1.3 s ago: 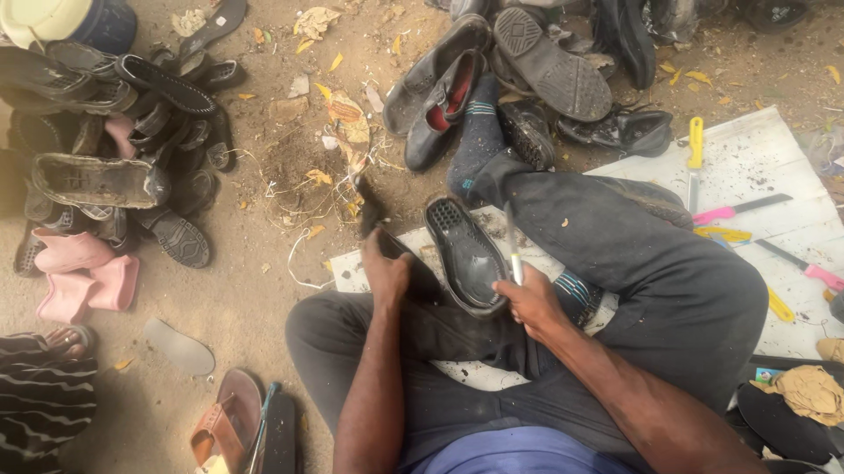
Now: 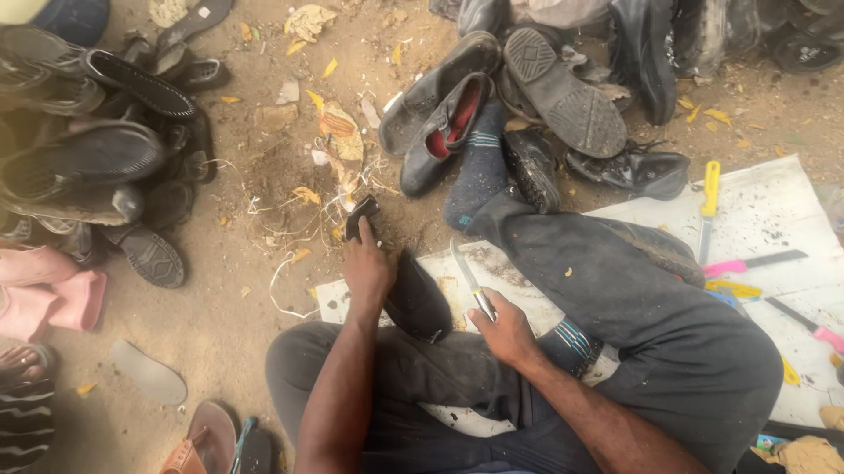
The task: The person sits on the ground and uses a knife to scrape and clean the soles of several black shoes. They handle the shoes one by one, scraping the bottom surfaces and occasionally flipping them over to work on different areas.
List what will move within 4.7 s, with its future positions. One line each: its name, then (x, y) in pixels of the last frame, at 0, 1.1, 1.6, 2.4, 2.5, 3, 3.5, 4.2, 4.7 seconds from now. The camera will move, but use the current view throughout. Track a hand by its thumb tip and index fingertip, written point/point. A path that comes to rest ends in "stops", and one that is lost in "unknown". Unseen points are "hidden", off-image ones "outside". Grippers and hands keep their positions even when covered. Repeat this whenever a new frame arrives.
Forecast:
knife with yellow-trimmed handle: (473, 286) (568, 266) outside (731, 110) (773, 114) (720, 148) (789, 139) (716, 63) (635, 182)
black shoe upper without sole: (406, 287) (536, 315) outside stops
small glossy black shoe: (630, 171) (630, 171) (630, 171) (630, 171) (630, 171) (648, 178) (646, 175) (414, 226) (389, 251)
black lace-up shoe: (645, 55) (645, 55) (645, 55) (645, 55) (645, 55) (645, 55) (645, 55) (669, 32) (552, 153)
left hand: (396, 247)/(360, 219) (432, 280)/(440, 270) (429, 269)/(426, 261) (446, 275)/(440, 267) (447, 276)/(442, 268) (446, 286)/(440, 277) (454, 283)/(449, 273) (403, 247)/(408, 244) (419, 262)/(411, 243)
right hand: (471, 312)/(475, 292) (542, 319)/(556, 282) outside (691, 153)/(710, 151) (719, 153)/(733, 149) (699, 174)/(728, 166) (733, 155)/(754, 157) (668, 97)/(700, 86) (595, 213)/(623, 193)

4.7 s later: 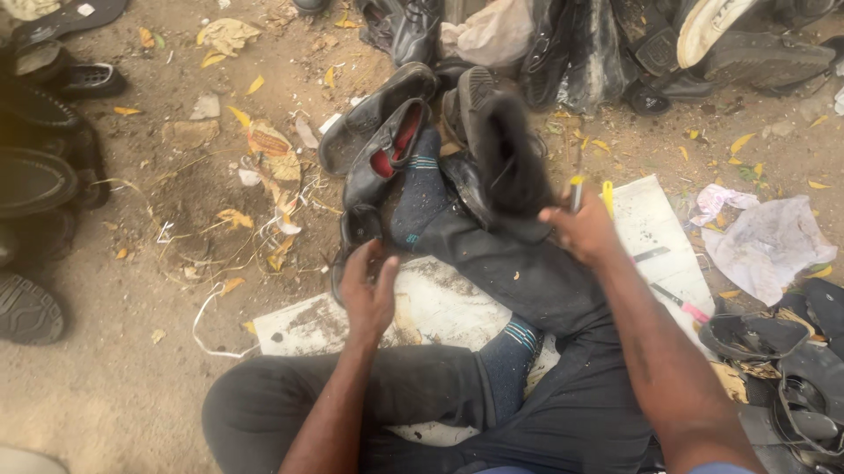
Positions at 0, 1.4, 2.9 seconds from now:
knife with yellow-trimmed handle: (576, 188) (446, 251) (439, 247)
black lace-up shoe: (512, 161) (423, 287) (190, 245)
left hand: (389, 259)/(376, 241) (414, 259)/(385, 253) (138, 295)/(147, 272)
right hand: (545, 214)/(566, 197) (447, 260)/(448, 262) (431, 276)/(437, 263)

